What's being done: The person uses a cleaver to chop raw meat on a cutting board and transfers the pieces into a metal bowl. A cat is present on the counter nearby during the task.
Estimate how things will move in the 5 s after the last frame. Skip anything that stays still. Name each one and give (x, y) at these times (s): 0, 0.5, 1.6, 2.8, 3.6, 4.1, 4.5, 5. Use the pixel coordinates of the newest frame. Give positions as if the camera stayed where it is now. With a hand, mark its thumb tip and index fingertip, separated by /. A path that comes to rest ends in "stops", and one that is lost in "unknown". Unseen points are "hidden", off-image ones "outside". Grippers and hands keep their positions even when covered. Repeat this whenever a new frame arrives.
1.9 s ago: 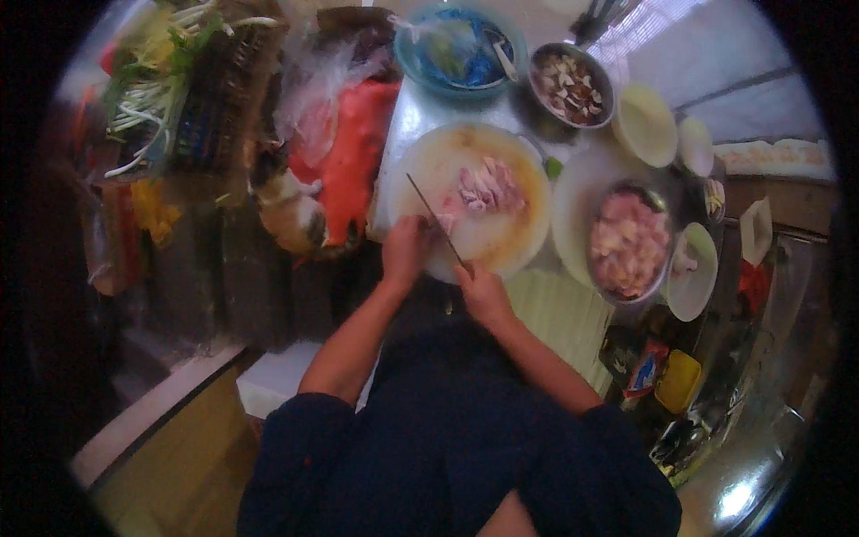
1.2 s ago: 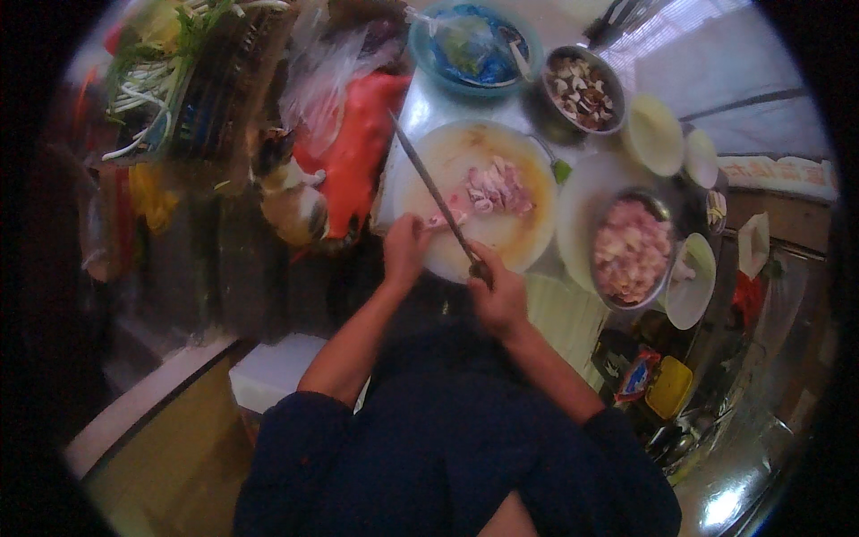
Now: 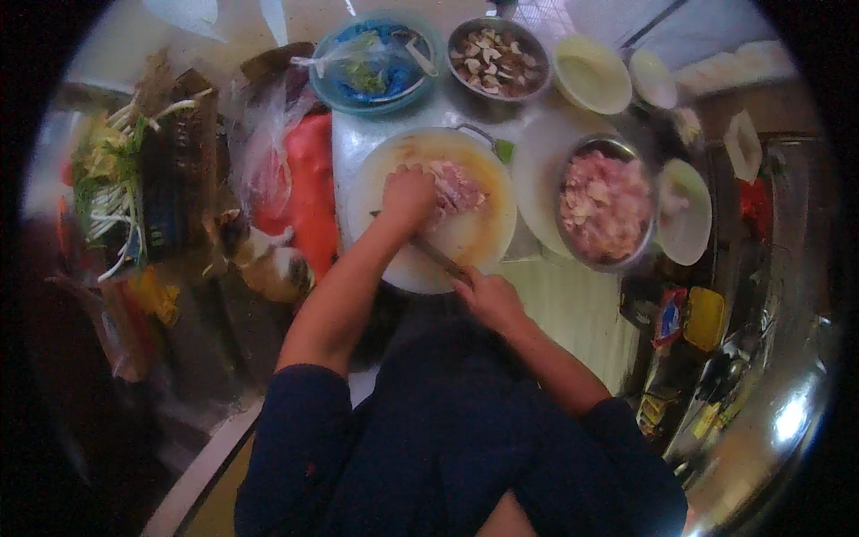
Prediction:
cleaver: (427, 248) (434, 238) (449, 238) (419, 256) (398, 215) (415, 226) (412, 248) (439, 243)
strip of raw meat: (436, 176) (439, 187) (406, 231) hidden hidden hidden hidden hidden
strip of raw meat: hidden hidden hidden (445, 178) (396, 230) (396, 235) (386, 250) (392, 246)
left hand: (429, 198)/(425, 187) (436, 211)/(442, 196) (397, 248)/(397, 234) (450, 188)/(442, 177) (388, 255)/(376, 251) (381, 256)/(368, 248) (378, 255)/(366, 248) (392, 250)/(385, 240)
right hand: (455, 282)/(462, 272) (455, 261)/(458, 256) (482, 291)/(487, 288) (453, 284)/(459, 283) (453, 291)/(452, 267) (463, 293)/(466, 274) (455, 291)/(460, 284) (478, 290)/(481, 284)

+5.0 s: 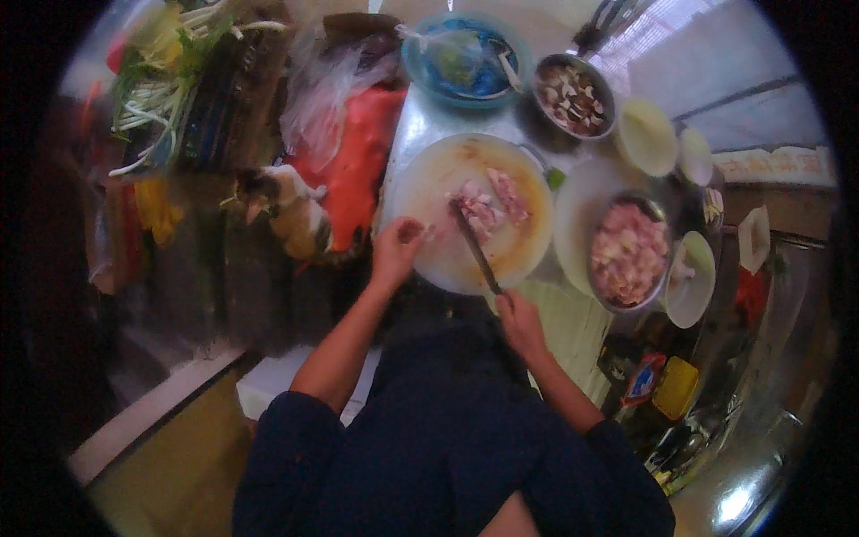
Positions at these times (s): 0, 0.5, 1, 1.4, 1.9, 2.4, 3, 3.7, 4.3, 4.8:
cleaver: (474, 244) (424, 255) (466, 240) (476, 245) (463, 207) (451, 218) (442, 226) (430, 243) (456, 225) (445, 245)
strip of raw meat with bone: (509, 196) (509, 196) (510, 204) (520, 205) (422, 210) (413, 219) (417, 226) (410, 241) (431, 231) (425, 235)
left hand: (425, 238)/(421, 227) (436, 171)/(437, 159) (496, 196)/(486, 183) (505, 207)/(499, 189) (402, 229)/(397, 224) (406, 224)/(403, 222) (406, 237)/(402, 232) (402, 241)/(391, 234) (405, 242)/(398, 228) (425, 239)/(411, 227)
right hand: (499, 298)/(500, 293) (457, 301)/(459, 301) (481, 277)/(483, 277) (493, 268)/(488, 279) (488, 269)/(490, 260) (481, 268)/(483, 271) (469, 277)/(475, 272) (456, 290)/(464, 285) (484, 290)/(486, 281) (478, 303)/(480, 294)

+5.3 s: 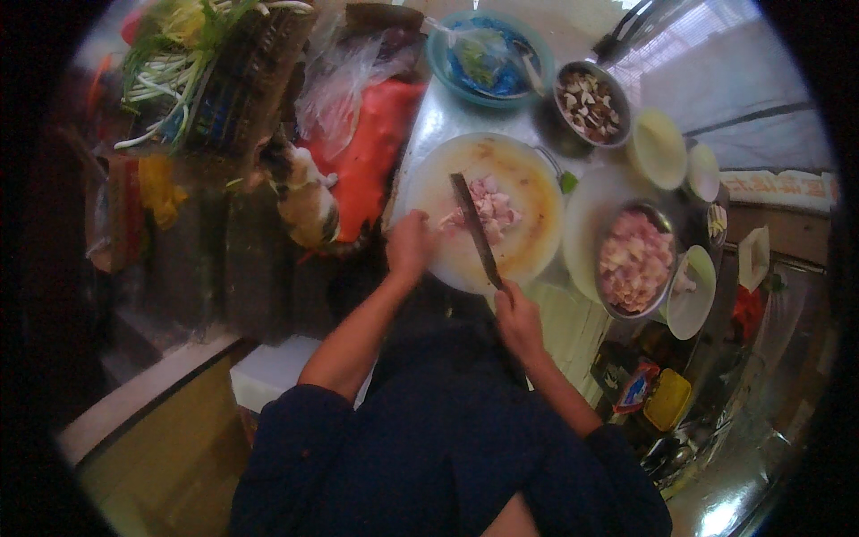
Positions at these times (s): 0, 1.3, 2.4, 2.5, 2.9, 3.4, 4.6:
cleaver: (474, 224) (468, 252) stops
strip of raw meat with bone: (442, 226) (435, 216) (382, 252) (353, 256) (334, 283) (328, 297) hidden
left hand: (430, 234)/(421, 218) (422, 212)/(428, 196) (376, 262)/(367, 243) (359, 268)/(350, 251) (328, 287)/(319, 271) (321, 296)/(316, 281) (353, 239)/(347, 221)
right hand: (497, 292)/(499, 284) (493, 305)/(494, 306) (495, 305)/(497, 308) (496, 304)/(499, 307) (497, 302)/(500, 307) (497, 301)/(501, 309) (488, 308)/(491, 308)

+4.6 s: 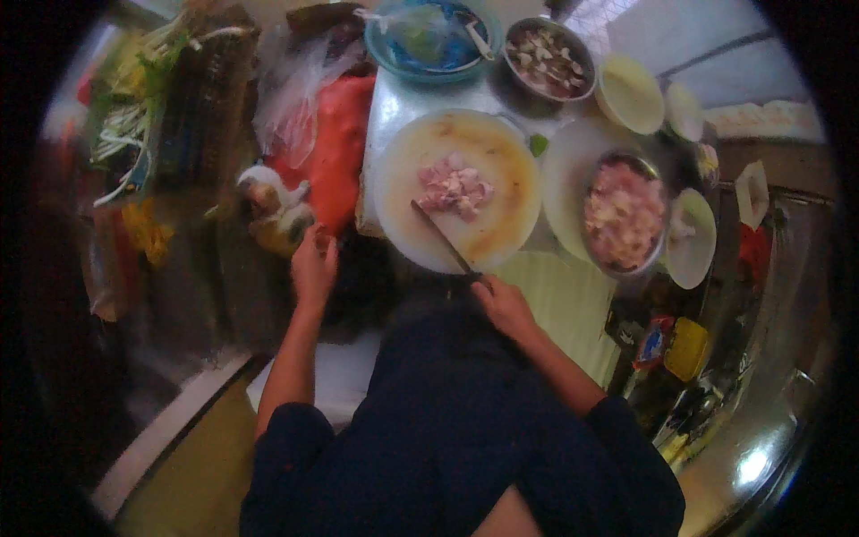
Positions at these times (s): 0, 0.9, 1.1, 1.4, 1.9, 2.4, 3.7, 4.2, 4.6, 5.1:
cleaver: (442, 236) (476, 183) (463, 186) (452, 199) (572, 219) (665, 245) (648, 228) (683, 211) (701, 243) (707, 249)
pile of chopped raw meat: (454, 187) (447, 189) (445, 193) (438, 202) (571, 217) (635, 209) hidden hidden hidden hidden
small chunk of raw meat: hidden hidden hidden (407, 161) (407, 161) (408, 150) (385, 230) (428, 221) (472, 210) (643, 224)
left hand: (330, 242)/(322, 226) (428, 219)/(410, 180) (436, 223)/(418, 174) (435, 233)/(419, 177) (548, 243)/(569, 180) (404, 171)/(405, 148) (390, 232)/(385, 219) (434, 227)/(424, 211) (463, 207)/(452, 193) (618, 221)/(621, 189)
right hand: (476, 286)/(481, 286) (482, 234)/(484, 248) (468, 240)/(476, 253) (462, 250)/(469, 263) (558, 274)/(545, 292) (647, 279)/(630, 287) (634, 278)/(642, 285) (670, 272)/(670, 277) (682, 292)/(682, 294) (691, 298)/(689, 304)

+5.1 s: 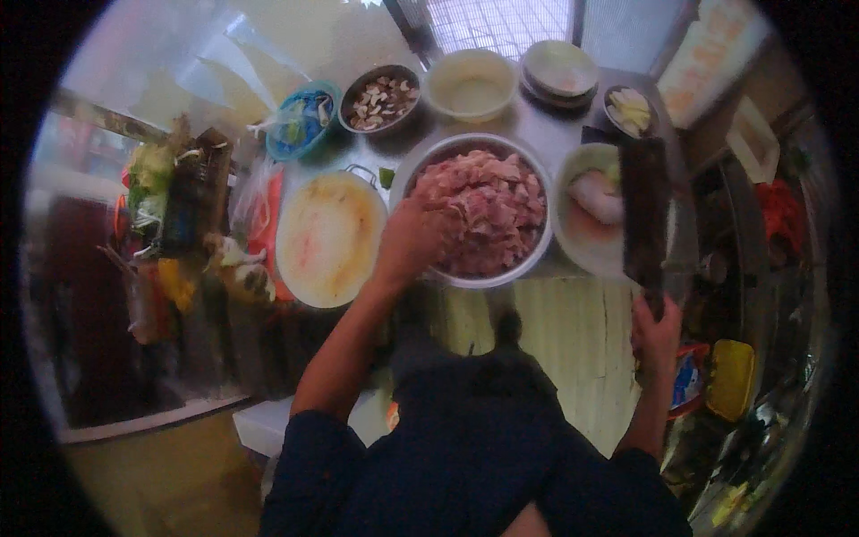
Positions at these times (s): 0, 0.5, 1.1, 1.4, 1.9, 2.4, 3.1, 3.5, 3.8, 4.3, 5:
cleaver: (644, 212) (695, 223) (704, 345) (703, 341) (693, 308) (696, 338) (687, 319) (695, 337) (697, 321) (696, 305) (697, 299)
whole raw chicken leg: (600, 197) (600, 197) (573, 187) (586, 195) (614, 202) (613, 209) (594, 191) (598, 194) stops
left hand: (439, 217)/(431, 181) (449, 202)/(446, 177) (603, 201)/(599, 189) (606, 191)/(600, 176) (641, 258)/(654, 252) (637, 232)/(637, 231) (626, 239)/(629, 244) (624, 229)/(630, 246) (608, 210)/(621, 225) (494, 184)/(510, 176) (434, 177)/(443, 163)
right hand: (640, 296)/(644, 308) (673, 296)/(671, 308) (668, 389)/(664, 399) (664, 385)/(659, 396) (657, 364)/(654, 374) (658, 383)/(653, 395) (650, 373)/(645, 383) (657, 381)/(651, 392) (659, 369)/(654, 380) (663, 353)/(661, 363) (669, 344)/(668, 350)

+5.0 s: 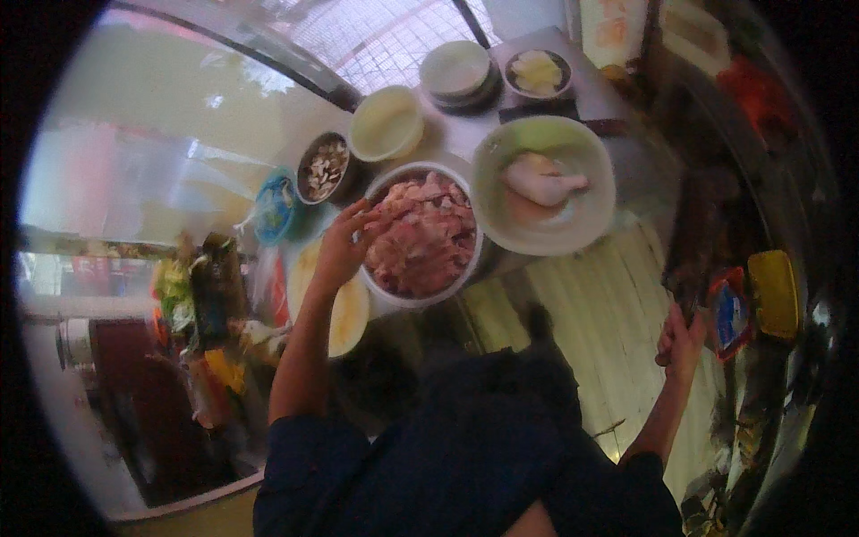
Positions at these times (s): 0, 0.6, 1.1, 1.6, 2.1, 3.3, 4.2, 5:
cleaver: (691, 242) (700, 268) (709, 284) (666, 258) (397, 203) (378, 309) (357, 298) (279, 275)
whole raw chicken leg: (541, 181) (535, 175) (540, 156) (320, 270) (217, 360) (213, 361) (350, 309) (362, 305)
left hand: (374, 230)/(378, 215) (565, 187)/(565, 171) (526, 142)/(529, 135) (284, 269)/(288, 257) (202, 368)/(204, 364) (204, 355)/(206, 355) (328, 308)/(331, 304) (339, 309)/(343, 309)
right hand: (673, 303)/(676, 309) (675, 333)/(675, 344) (680, 343)/(680, 355) (682, 304)/(686, 303) (453, 290)/(464, 278) (393, 355)/(407, 354) (368, 339)/(381, 347) (295, 324)/(309, 308)

